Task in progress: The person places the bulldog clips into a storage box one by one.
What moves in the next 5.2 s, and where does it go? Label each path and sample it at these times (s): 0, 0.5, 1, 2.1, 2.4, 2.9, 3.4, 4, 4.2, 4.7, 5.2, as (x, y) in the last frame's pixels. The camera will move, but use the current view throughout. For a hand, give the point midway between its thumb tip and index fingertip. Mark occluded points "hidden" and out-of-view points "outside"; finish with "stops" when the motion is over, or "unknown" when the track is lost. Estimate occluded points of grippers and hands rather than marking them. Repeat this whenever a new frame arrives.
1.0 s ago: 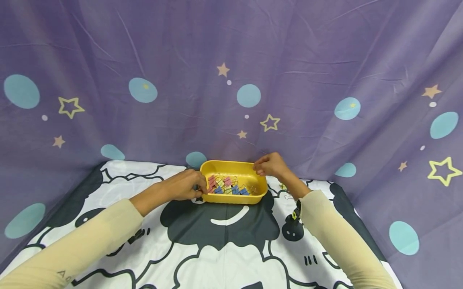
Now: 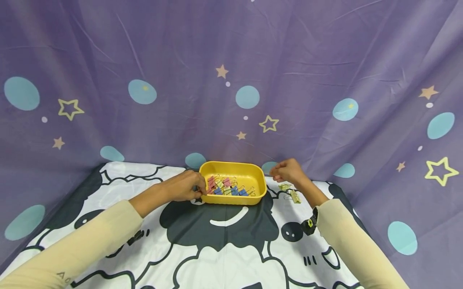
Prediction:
yellow bulldog clip: (285, 188) (285, 188) (285, 188) (278, 185) (280, 184) (275, 176) (269, 168) (260, 169) (258, 170) (250, 171) (247, 177)
right hand: (265, 173) (277, 180) (286, 187) (280, 181) (281, 180) (276, 171) (271, 163) (263, 164) (260, 164) (251, 167) (247, 171)

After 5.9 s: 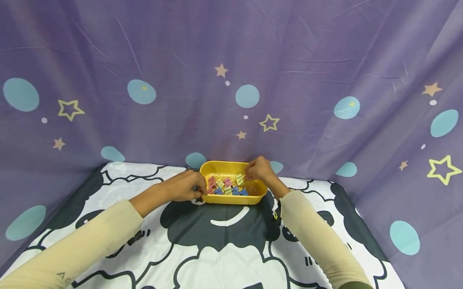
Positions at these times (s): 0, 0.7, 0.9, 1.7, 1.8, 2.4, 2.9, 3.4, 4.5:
yellow bulldog clip: (296, 196) (296, 196) (296, 196) (296, 196) (296, 196) (296, 196) (296, 196) (296, 196) (282, 192)
right hand: (240, 173) (242, 170) (244, 170) (260, 168) (263, 169) (279, 184) (289, 191) (287, 192) (284, 189)

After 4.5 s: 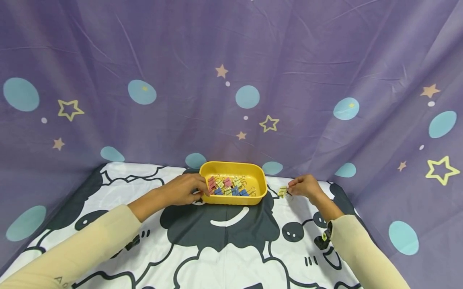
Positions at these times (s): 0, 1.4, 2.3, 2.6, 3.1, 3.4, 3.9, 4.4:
yellow bulldog clip: (282, 192) (272, 174) (252, 173) (253, 173) (250, 179) (248, 181) (245, 182) (243, 183)
right hand: (284, 190) (276, 170) (254, 166) (252, 167) (249, 169) (248, 171) (245, 172) (249, 174)

